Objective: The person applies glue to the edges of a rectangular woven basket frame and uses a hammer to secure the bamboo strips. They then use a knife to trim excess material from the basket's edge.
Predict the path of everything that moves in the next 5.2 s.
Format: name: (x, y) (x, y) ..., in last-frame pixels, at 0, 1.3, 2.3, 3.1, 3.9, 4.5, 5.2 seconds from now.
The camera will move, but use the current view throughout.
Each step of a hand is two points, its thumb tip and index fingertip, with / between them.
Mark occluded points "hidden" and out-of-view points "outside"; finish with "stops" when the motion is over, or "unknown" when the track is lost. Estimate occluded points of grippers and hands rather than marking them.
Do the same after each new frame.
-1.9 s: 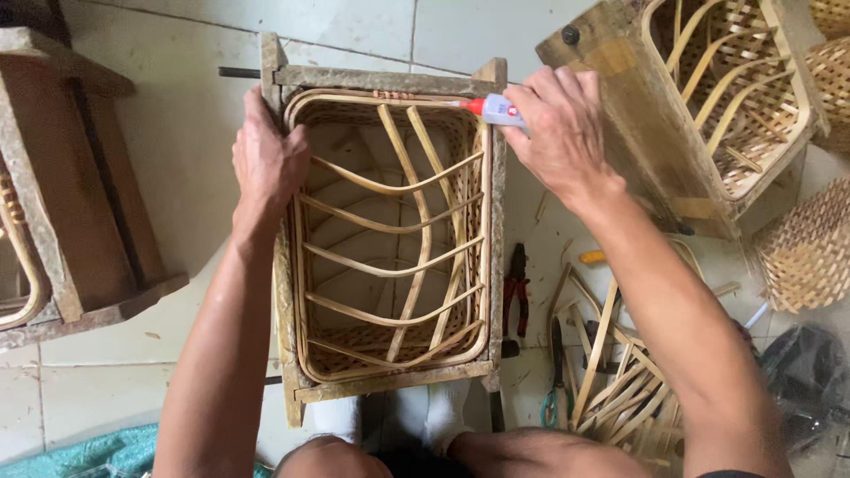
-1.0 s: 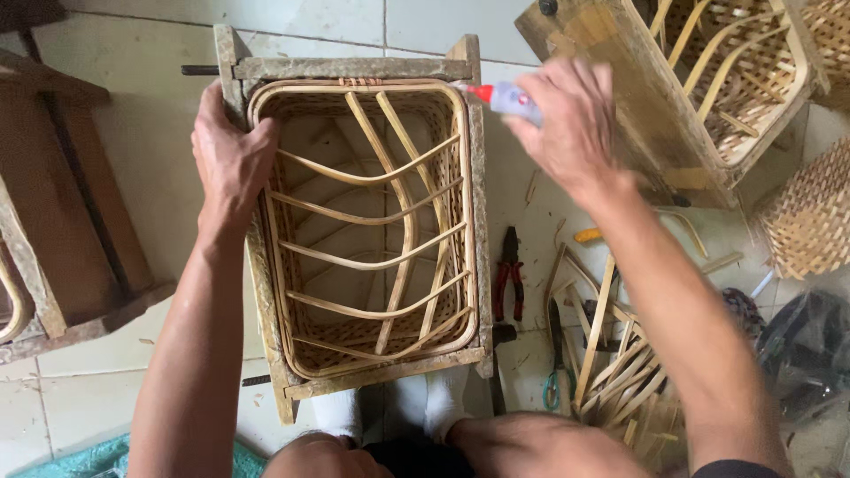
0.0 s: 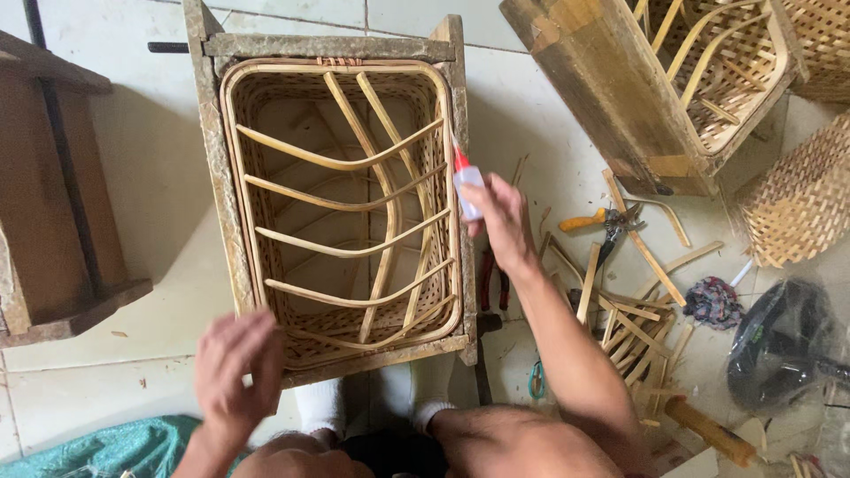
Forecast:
small glue bottle with red nozzle: (469, 187) (479, 314) (490, 353) (505, 379) (493, 379) (448, 390) (394, 403)
wooden mold with basket, five cross ribs: (340, 206) (357, 255) (377, 250) (376, 274) (377, 266) (370, 272) (363, 273)
left hand: (280, 336)/(270, 317) (343, 413)/(336, 389) (358, 386)/(353, 362) (320, 384)/(286, 336) (315, 389)/(283, 331) (301, 405)/(267, 335) (288, 412)/(248, 343)
right hand: (469, 188)/(464, 192) (481, 314)/(477, 317) (490, 355)/(485, 359) (503, 393)/(514, 365) (499, 389)/(499, 366) (459, 404)/(455, 377) (407, 415)/(398, 387)

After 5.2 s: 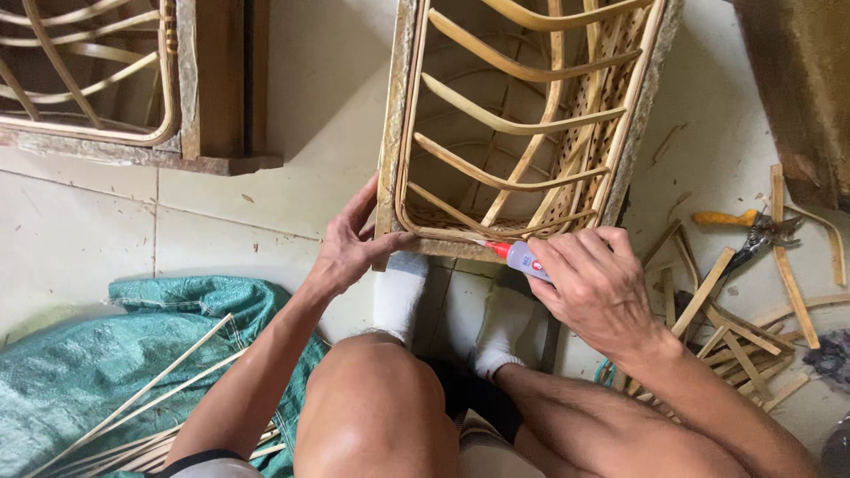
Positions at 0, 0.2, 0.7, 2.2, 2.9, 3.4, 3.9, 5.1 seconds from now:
small glue bottle with red nozzle: (523, 259) (522, 257) (481, 255) (390, 65) outside outside outside outside
wooden mold with basket, five cross ribs: (522, 119) (521, 118) (518, 116) (517, 82) (518, 55) (516, 31) (514, 17) (512, 12)
left hand: (408, 242)/(382, 171) (407, 241)/(383, 169) (402, 242)/(376, 169) (375, 192)/(368, 161) (374, 177)/(368, 147) (373, 166)/(368, 135) (371, 156)/(365, 125) (369, 150)/(364, 121)
right hand: (532, 278)/(537, 240) (532, 279)/(532, 238) (491, 276)/(491, 237) (389, 32)/(387, 26) outside outside outside outside

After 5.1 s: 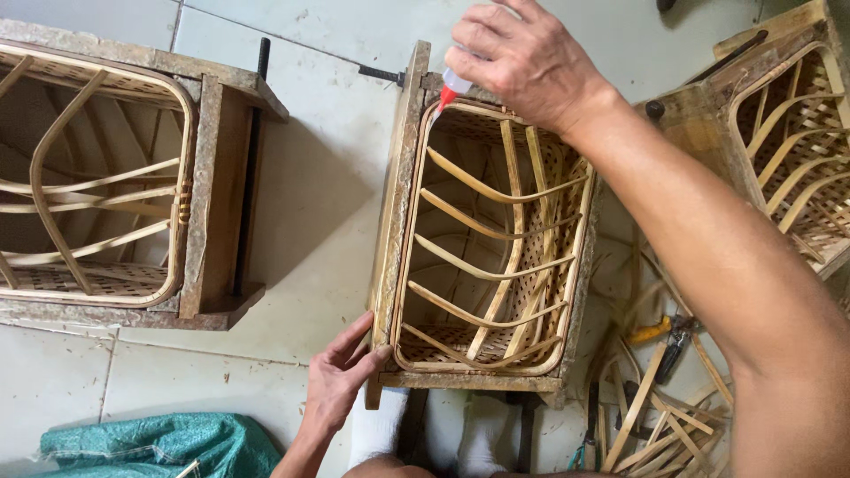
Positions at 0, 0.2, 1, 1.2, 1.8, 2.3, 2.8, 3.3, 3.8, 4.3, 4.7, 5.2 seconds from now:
small glue bottle with red nozzle: (456, 81) (447, 83) (512, 90) (521, 114) (544, 131) (594, 148) (634, 156) (651, 170) (630, 260) (628, 272) (613, 306) (603, 360)
wooden mold with basket, five cross ribs: (489, 236) (490, 236) (487, 235) (491, 239) (495, 248) (496, 252) (497, 254) (493, 256) (488, 258) (489, 258) (495, 261) (495, 263)
left hand: (383, 354)/(370, 315) (383, 352)/(370, 314) (382, 353)/(370, 314) (388, 354)/(376, 317) (393, 361)/(383, 323) (399, 361)/(387, 326) (404, 365)/(391, 330) (408, 363)/(394, 333) (410, 369)/(398, 337) (412, 371)/(400, 339) (415, 376)/(403, 343) (416, 381)/(404, 347)
right hand: (476, 55)/(472, 57) (464, 61)/(465, 60) (521, 94)/(531, 86) (529, 119)/(535, 105) (557, 139)/(562, 124) (603, 153)/(610, 140) (641, 163)/(650, 150) (661, 173)/(669, 163) (640, 261)/(624, 265) (639, 276)/(617, 275) (622, 308)/(603, 308) (610, 363)/(595, 365)

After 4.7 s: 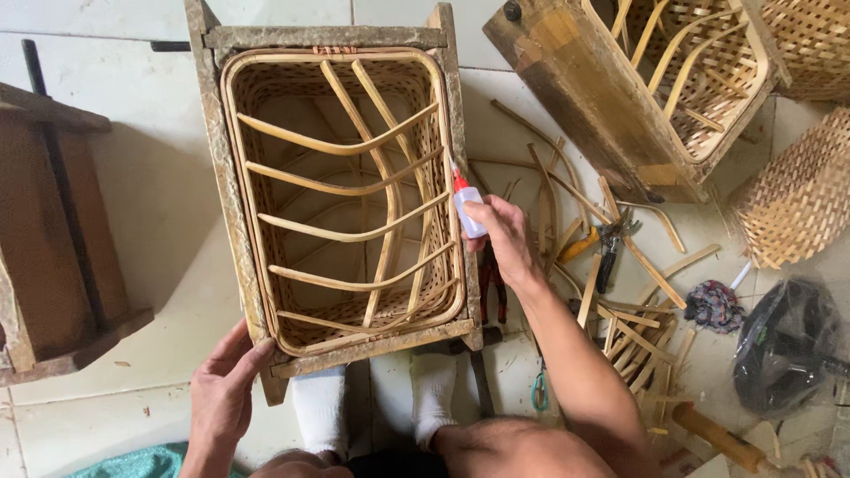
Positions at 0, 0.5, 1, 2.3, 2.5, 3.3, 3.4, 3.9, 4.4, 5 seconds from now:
small glue bottle with red nozzle: (469, 208) (475, 271) (483, 337) (511, 348) (521, 344) (470, 366) (457, 371) (426, 377) (394, 376) (364, 372)
wooden mold with basket, five cross ribs: (341, 197) (338, 197) (338, 212) (358, 238) (359, 237) (368, 230) (371, 227) (374, 227) (376, 220) (379, 212)
left hand: (265, 347)/(255, 315) (265, 352)/(255, 319) (265, 357)/(257, 323) (306, 386)/(259, 345) (308, 384)/(261, 343) (303, 388)/(262, 331) (301, 389)/(259, 333) (297, 390)/(253, 339) unknown
right hand: (473, 206)/(465, 214) (479, 271)/(472, 279) (487, 341)/(480, 341) (524, 362)/(517, 332) (534, 354)/(530, 327) (484, 376)/(474, 348) (470, 381)/(458, 350) (439, 392)/(428, 358) (410, 392)/(395, 358) (382, 383)/(365, 352)

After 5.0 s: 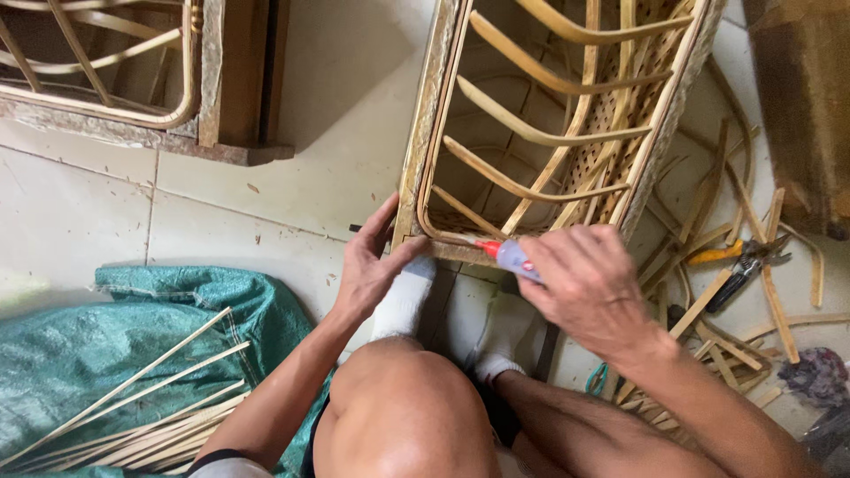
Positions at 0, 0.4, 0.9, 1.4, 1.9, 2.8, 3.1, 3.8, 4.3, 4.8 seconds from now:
small glue bottle with red nozzle: (514, 258) (528, 169) (464, 126) (457, 72) outside outside (740, 170) (734, 155) (733, 154) (720, 146)
wooden mold with basket, five cross ribs: (555, 126) (566, 112) (564, 99) (555, 97) (552, 74) (551, 101) stops
dark brown wooden mold with basket: (133, 73) (133, 73) (133, 73) (133, 73) (133, 73) (133, 73) (133, 73) (133, 73) (133, 73) outside
left hand: (419, 242)/(395, 194) (415, 217)/(405, 180) (413, 208)/(404, 171) (409, 207)/(400, 171) (408, 200)/(400, 164) (299, 217)/(304, 212) (269, 238)/(272, 248) (153, 190)/(148, 184) (89, 161)/(83, 156) (83, 66)/(81, 97)
right hand: (523, 274)/(527, 239) (550, 168)/(543, 140) (483, 110)/(467, 93) (465, 32)/(461, 18) outside outside (726, 177)/(744, 165) (733, 133)/(756, 128) (716, 130)/(746, 124) (638, 275)/(645, 258)

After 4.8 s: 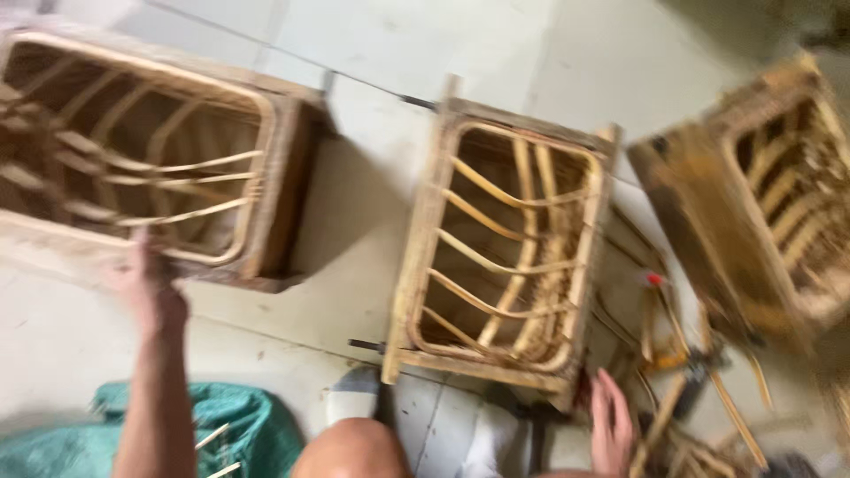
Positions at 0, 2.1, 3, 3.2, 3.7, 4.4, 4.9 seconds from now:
small glue bottle with red nozzle: (647, 279) (647, 279) (647, 279) (647, 279) (647, 279) (649, 317) (651, 344)
wooden mold with basket, five cross ribs: (502, 248) (251, 262) (255, 223) (252, 213) (347, 259) stops
dark brown wooden mold with basket: (143, 157) (271, 22) (271, 22) (271, 22) (271, 22) (271, 22) hidden
yellow-stained wooden mold with basket: (757, 212) (757, 212) (767, 225) (762, 221) (622, 207) (496, 252) (433, 259)
left hand: (136, 231)/(121, 249) (179, 292)/(147, 289) (273, 304)/(247, 284) (241, 279)/(217, 256) (323, 254)/(283, 214) (418, 368)/(439, 311) (393, 407)/(402, 346)
right hand: (598, 391)/(602, 374) (354, 326)/(357, 292) (710, 110)/(739, 128) (684, 134)/(700, 162) (532, 262)/(548, 272) (584, 355)/(589, 320) (633, 334)/(641, 335)

